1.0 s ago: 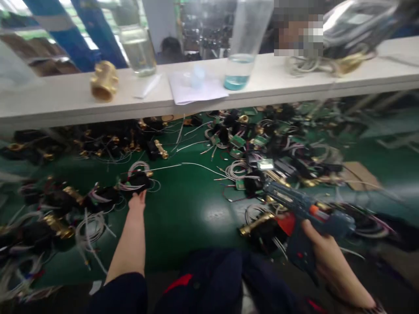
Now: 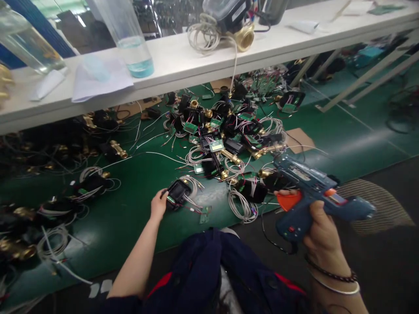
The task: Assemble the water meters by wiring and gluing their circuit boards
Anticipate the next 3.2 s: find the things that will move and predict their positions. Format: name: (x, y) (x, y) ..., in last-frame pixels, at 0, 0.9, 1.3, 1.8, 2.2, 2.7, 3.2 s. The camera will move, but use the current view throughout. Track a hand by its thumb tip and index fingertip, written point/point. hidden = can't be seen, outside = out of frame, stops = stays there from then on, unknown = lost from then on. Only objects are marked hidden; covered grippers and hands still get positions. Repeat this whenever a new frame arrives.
blue hot glue gun: (313, 192) (244, 202) (207, 221) (207, 218) (208, 218) (208, 220) (212, 217)
black water meter with circuit board and cables: (178, 194) (168, 197) (168, 203) stops
left hand: (167, 192)/(168, 190) (165, 207)/(166, 206) (159, 211)/(161, 211) stops
right hand: (313, 198)/(293, 193) (241, 214)/(231, 208) (206, 238)/(208, 234) (204, 235)/(209, 229) (205, 236)/(210, 228) (204, 239)/(208, 233) (207, 234)/(211, 228)

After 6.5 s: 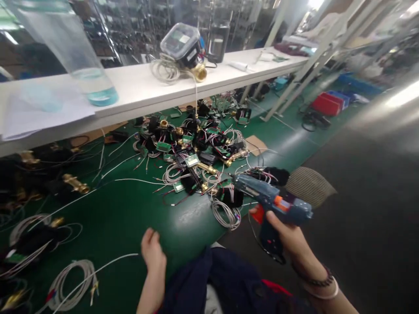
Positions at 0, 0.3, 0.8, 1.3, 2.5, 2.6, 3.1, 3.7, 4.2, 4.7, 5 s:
blue hot glue gun: (272, 202) (323, 201) (291, 181) (264, 184) (203, 226) (199, 230) (187, 240) (186, 242) (186, 244) (188, 244) (192, 237)
black water meter with circuit board and cables: (229, 196) (233, 195) (222, 218) (241, 230) (161, 245) (159, 246) (150, 253) (147, 257) stops
left hand: (176, 218)/(175, 217) (220, 194)/(218, 192) (203, 225)/(206, 214) (219, 226)/(225, 220) (139, 230)/(142, 234) (135, 231)/(138, 235) (138, 237)/(140, 243) (139, 240)/(140, 244) (139, 239)/(140, 244) (137, 242)/(140, 244) (138, 242)/(140, 244)
right hand: (266, 212)/(258, 209) (317, 204)/(302, 202) (288, 186)/(279, 187) (260, 189)/(254, 189) (200, 242)/(199, 239) (197, 250)/(195, 244) (185, 260)/(190, 252) (184, 262)/(187, 248) (184, 263)/(189, 252) (185, 264)/(191, 256) (189, 256)/(193, 247)

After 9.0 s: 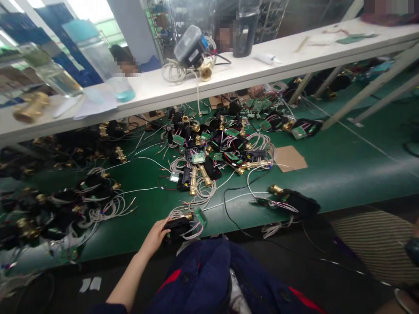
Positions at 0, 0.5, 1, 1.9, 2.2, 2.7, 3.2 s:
blue hot glue gun: hidden (284, 202) (192, 217) (152, 228) (153, 227) (154, 227) (157, 224)
black water meter with circuit board and cables: (178, 227) (132, 222) (124, 222) (62, 239) (55, 240) (54, 237) (51, 237)
left hand: (167, 229)/(172, 217) (141, 218)/(141, 200) (164, 198)/(162, 199) (124, 221)/(130, 217) (122, 222)/(130, 217) stops

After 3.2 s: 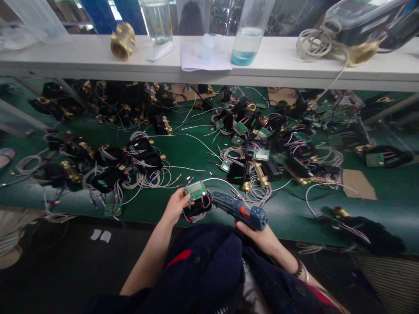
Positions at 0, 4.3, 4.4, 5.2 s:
blue hot glue gun: (241, 211) hidden (361, 184) (257, 212)
black water meter with circuit board and cables: (197, 200) (139, 197) stops
black water meter with circuit board and cables: (360, 232) (208, 201) (210, 202) (211, 197)
left hand: (194, 194)/(191, 190) (193, 205)/(192, 192) (189, 213)/(190, 200) (210, 180)/(208, 183)

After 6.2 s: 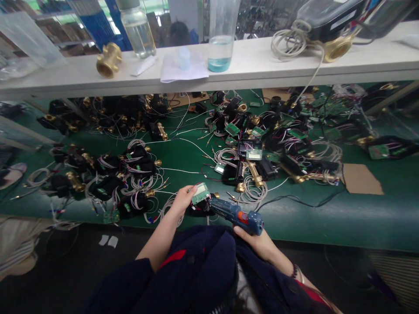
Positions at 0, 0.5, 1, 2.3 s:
blue hot glue gun: (238, 215) (240, 216) (243, 215) (265, 212)
left hand: (199, 186)/(198, 189) (198, 186)/(197, 189) (198, 187)/(197, 190) (179, 204)/(177, 202)
right hand: (233, 227)/(232, 218) (236, 229)/(236, 227) (237, 225)/(241, 233) (259, 215)/(254, 217)

